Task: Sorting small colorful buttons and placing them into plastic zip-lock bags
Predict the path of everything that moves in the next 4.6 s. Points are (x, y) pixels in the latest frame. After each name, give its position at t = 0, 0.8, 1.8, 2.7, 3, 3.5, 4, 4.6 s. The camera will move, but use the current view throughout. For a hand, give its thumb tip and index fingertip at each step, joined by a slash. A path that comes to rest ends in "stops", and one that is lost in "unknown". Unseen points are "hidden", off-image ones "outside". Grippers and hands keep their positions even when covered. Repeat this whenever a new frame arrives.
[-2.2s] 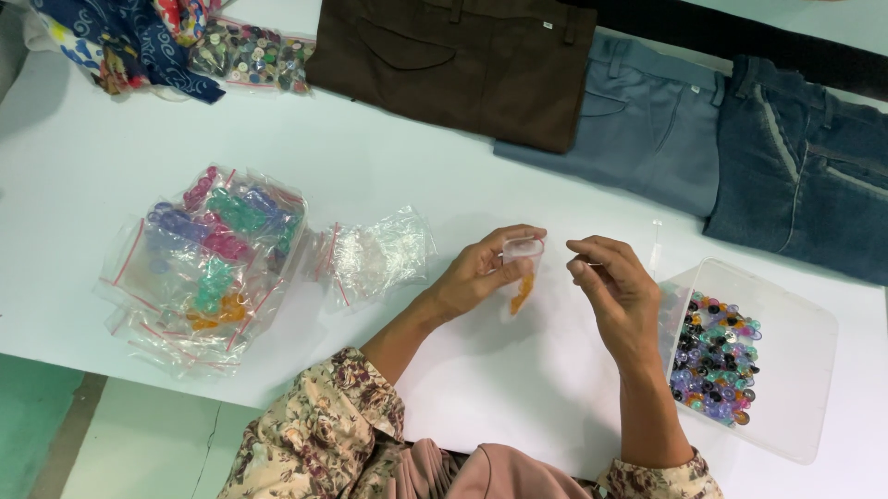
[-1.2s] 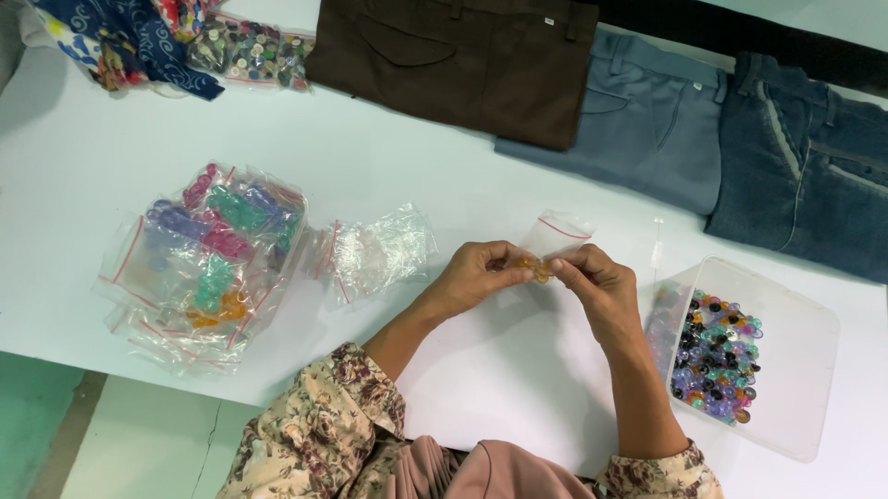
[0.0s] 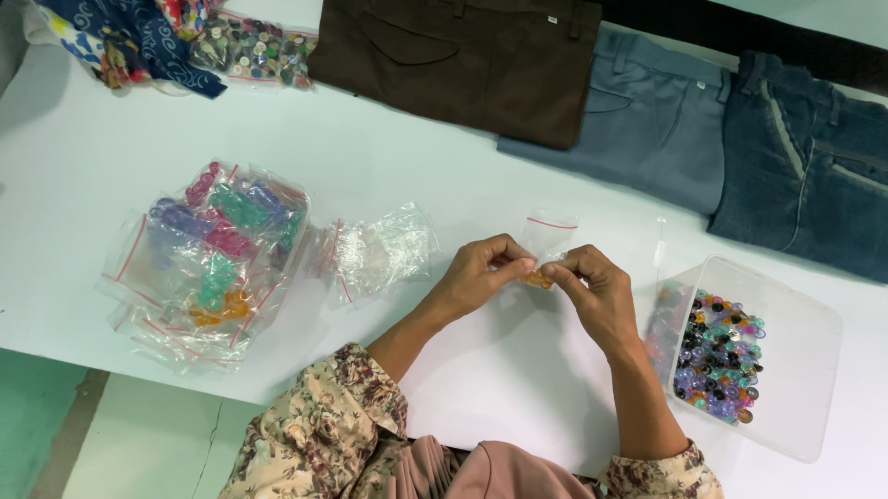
zip-lock bag of orange buttons: (545, 252) (552, 252) (558, 265) (553, 259) (549, 255) (545, 250) (544, 250) (467, 248)
left hand: (534, 266)/(535, 264) (534, 258)/(533, 260) (535, 272)/(528, 274) (540, 267)/(533, 268) (536, 265)/(526, 268) (531, 264)/(524, 264) (526, 263)/(519, 262) (449, 266)/(436, 268)
right hand: (548, 267)/(550, 274) (547, 268)/(546, 267) (552, 259)/(549, 271) (543, 266)/(544, 264) (545, 265)/(543, 262) (545, 261)/(539, 255) (536, 259)/(531, 258) (476, 250)/(471, 252)

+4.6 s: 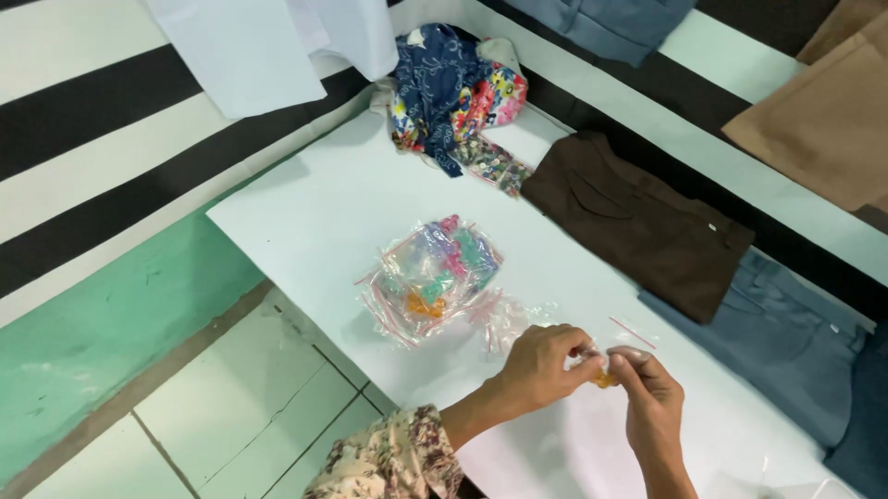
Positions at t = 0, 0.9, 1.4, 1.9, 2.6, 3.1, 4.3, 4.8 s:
zip-lock bag of orange buttons: (617, 353) (408, 284) stops
left hand: (599, 360)/(585, 357) (403, 253)/(381, 234) (428, 274)/(414, 259) outside outside outside outside outside
right hand: (616, 360)/(609, 361) (419, 258)/(447, 210) (489, 315)/(505, 276) outside outside outside outside outside

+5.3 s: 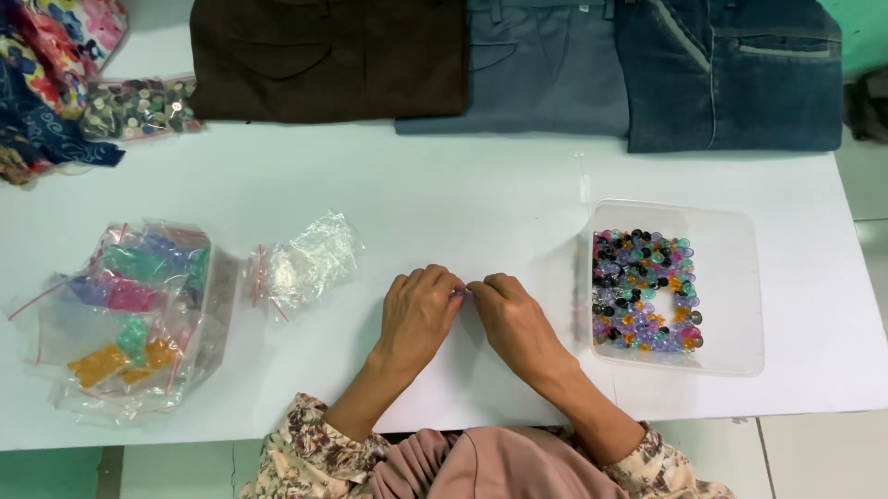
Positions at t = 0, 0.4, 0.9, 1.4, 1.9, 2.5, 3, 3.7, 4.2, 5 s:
purple button: hidden hidden hidden hidden hidden hidden (479, 308) (459, 311) stops
purple button: hidden hidden hidden hidden hidden hidden (521, 316) (473, 312) stops
left hand: (458, 299)/(456, 291) (464, 296)/(461, 283) (605, 288)/(604, 297) (611, 282)/(611, 279) (608, 280)/(607, 276) (613, 273)/(614, 274) (475, 310)/(472, 302) (460, 311)/(453, 297) (603, 318)/(601, 319) (606, 314)/(611, 309)
right hand: (481, 296)/(473, 288) (483, 303)/(478, 285) (630, 312)/(627, 299) (630, 321)/(630, 311) (641, 313)/(637, 292) (637, 296)/(636, 292) (524, 322)/(526, 303) (486, 325)/(484, 310) (638, 314)/(633, 300) (637, 331)/(630, 323)

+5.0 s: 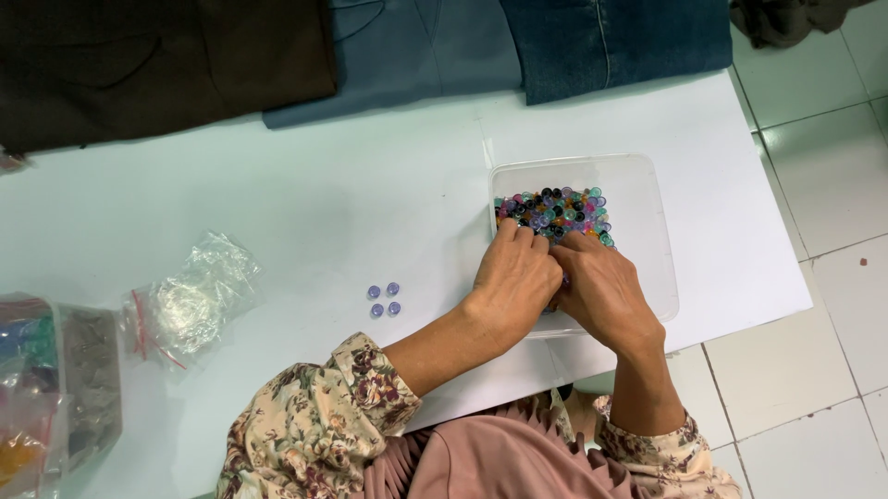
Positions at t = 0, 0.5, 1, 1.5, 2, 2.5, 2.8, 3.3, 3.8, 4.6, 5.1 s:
purple button: hidden (441, 277) (371, 270) stops
purple button: hidden hidden (411, 339) (394, 302) (380, 272) (387, 272) stops
purple button: hidden hidden hidden hidden hidden hidden hidden hidden (461, 294) (376, 334) (372, 337)
purple button: hidden hidden hidden hidden hidden hidden hidden hidden (515, 273) (394, 332) (397, 333)
left hand: (529, 278)/(533, 273) (437, 285)/(432, 271) (369, 278)/(366, 268) (366, 273)/(365, 272) (372, 280)/(368, 265) (487, 269)/(486, 259) (521, 279)/(527, 279) (525, 267)/(527, 271) (459, 293)/(447, 293) (371, 332)/(372, 328) (477, 291)/(482, 284)
right hand: (563, 288)/(556, 281) (518, 267)/(517, 259) (420, 283)/(407, 275) (410, 341)/(406, 333) (383, 276)/(376, 265) (531, 279)/(520, 267) (578, 288)/(565, 270) (577, 278)/(564, 263) (529, 287)/(516, 273) (398, 343)/(386, 330) (518, 310)/(510, 290)

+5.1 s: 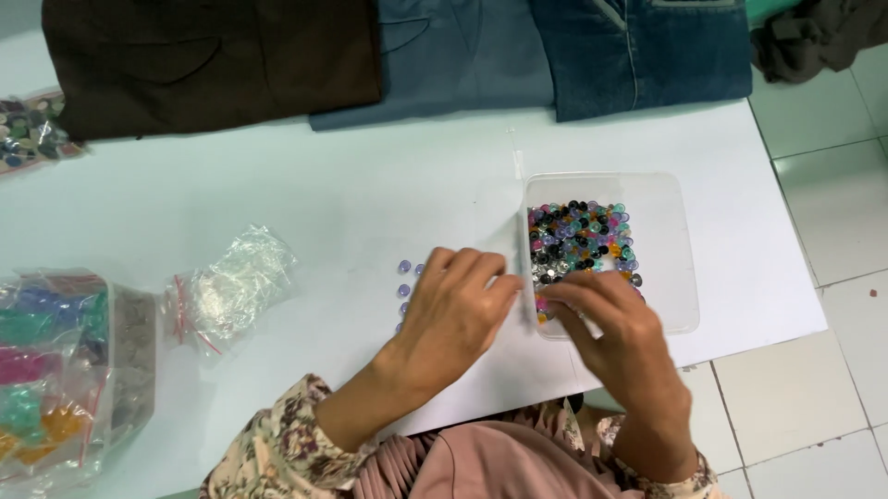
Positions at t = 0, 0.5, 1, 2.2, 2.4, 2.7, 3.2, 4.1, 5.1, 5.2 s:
stack of empty zip-lock bags: (230, 288) (230, 288) (230, 288) (230, 288) (230, 288) (230, 288) (230, 288) (224, 300) (205, 207) (148, 139)
single clear zip-lock bag: hidden hidden hidden hidden hidden hidden hidden (235, 290) (294, 281) (294, 277)
purple button: hidden hidden hidden (461, 299) (410, 338) (401, 350) (399, 351) stops
purple button: hidden hidden hidden (527, 299) (442, 342) (417, 350) (409, 355) stops
left hand: (511, 289)/(516, 282) (567, 281)/(569, 284) (587, 286)/(585, 287) (469, 306)/(450, 296) (416, 340)/(402, 334) (404, 356)/(394, 345) (291, 344)/(288, 338) (230, 347)/(229, 334) (193, 213)/(183, 206) (146, 161)/(114, 146)
right hand: (551, 308)/(544, 288) (610, 304)/(596, 290) (616, 278)/(608, 262) (527, 310)/(531, 288) (444, 350)/(438, 332) (419, 356)/(414, 343) (336, 332)/(326, 324) (271, 283)/(263, 279) (341, 297)/(337, 299) (341, 294)/(338, 297)

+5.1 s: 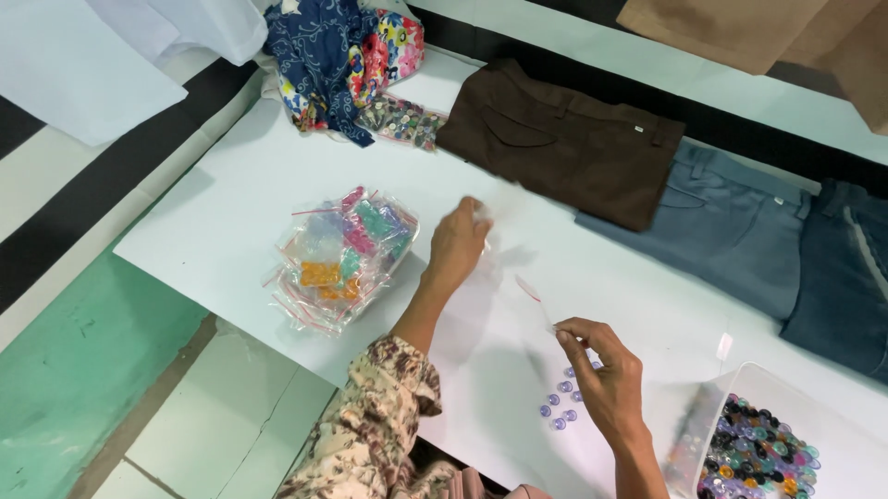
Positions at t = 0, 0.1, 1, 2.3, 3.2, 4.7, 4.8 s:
stack of empty zip-lock bags: (488, 222) (491, 166) (406, 148) stops
single clear zip-lock bag: (537, 305) (540, 302) (584, 293) (599, 328) (593, 324) (574, 321) (573, 322)
purple button: (581, 357) (581, 357) (581, 357) (581, 357) (581, 357) (612, 338) (609, 338)
left hand: (484, 221)/(479, 213) (482, 177)/(473, 159) (530, 188)/(544, 182) (590, 334)/(580, 326) (593, 346)/(592, 312) (586, 351)/(596, 307) (587, 354)/(598, 309)
right hand: (563, 338)/(557, 338) (565, 336)/(560, 337) (610, 320)/(595, 316) (600, 341)/(620, 325) (594, 342)/(610, 349) (611, 343)/(616, 328) (609, 343)/(615, 329)

